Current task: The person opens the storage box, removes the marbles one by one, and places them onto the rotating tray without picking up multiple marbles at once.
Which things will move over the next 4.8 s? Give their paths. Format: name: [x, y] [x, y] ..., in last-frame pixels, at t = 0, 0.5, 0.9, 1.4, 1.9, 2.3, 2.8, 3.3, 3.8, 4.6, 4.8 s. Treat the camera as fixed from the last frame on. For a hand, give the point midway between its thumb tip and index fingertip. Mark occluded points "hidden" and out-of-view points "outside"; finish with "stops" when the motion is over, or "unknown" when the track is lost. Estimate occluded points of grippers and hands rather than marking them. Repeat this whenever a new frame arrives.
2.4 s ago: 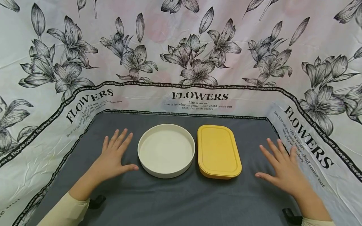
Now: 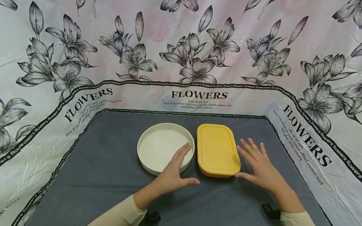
yellow box lid: [218, 149] [218, 149] [218, 149] [218, 149] [218, 149] [218, 149] [217, 149] [217, 149] [217, 147] [218, 144] [218, 141]
left hand: [198, 161] [206, 166] [207, 166] [207, 163] [205, 161] [204, 161] [208, 161] stops
right hand: [239, 160] [235, 162] [232, 163] [227, 166] [221, 169] [220, 169] [221, 169] [221, 168] [222, 166] [225, 160] [227, 157]

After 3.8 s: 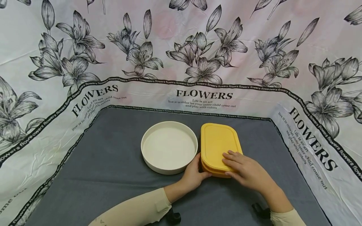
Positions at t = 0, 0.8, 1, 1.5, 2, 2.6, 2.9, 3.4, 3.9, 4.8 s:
yellow box lid: [221, 147] [223, 144] [222, 141] [226, 136] [232, 132] [247, 132] [257, 134] [267, 141] [275, 146] [272, 156]
right hand: [225, 166] [229, 160] [231, 158] [240, 151] [250, 146] [265, 144] [274, 145] [286, 152] [294, 160] [288, 169]

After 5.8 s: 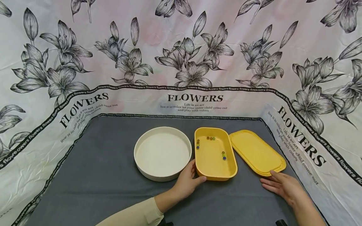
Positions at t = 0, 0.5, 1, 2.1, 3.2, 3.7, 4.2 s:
right hand: [269, 171] [272, 168] [265, 156] [246, 143] [220, 140] [209, 140] [204, 143]

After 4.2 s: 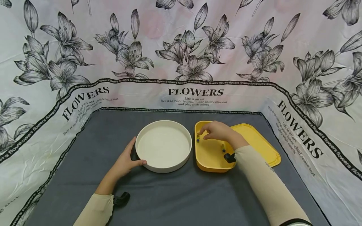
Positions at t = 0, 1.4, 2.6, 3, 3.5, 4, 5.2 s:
blue glass marble: [198, 141] [197, 142] [181, 123] [164, 124] [160, 125] [156, 156] [156, 156]
right hand: [204, 137] [200, 142] [187, 123] [174, 124] [170, 126] [173, 123] [202, 136]

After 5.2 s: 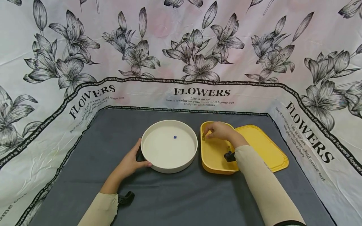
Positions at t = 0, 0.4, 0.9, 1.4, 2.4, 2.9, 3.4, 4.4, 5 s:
yellow-green glass marble: hidden [204, 140] [204, 138] [207, 131] [193, 124] [183, 123] [176, 126] [169, 132] [170, 161]
right hand: [208, 137] [207, 140] [206, 140] [209, 130] [194, 124] [185, 123] [177, 125] [172, 132] [173, 130]

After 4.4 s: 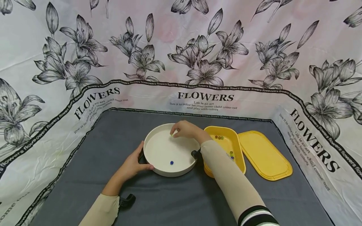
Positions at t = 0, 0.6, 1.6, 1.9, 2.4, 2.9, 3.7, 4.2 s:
yellow-green glass marble: [173, 136] [173, 164] stops
right hand: [175, 135] [176, 133] [207, 130] [217, 134] [229, 148] [231, 153] [234, 158] [232, 152]

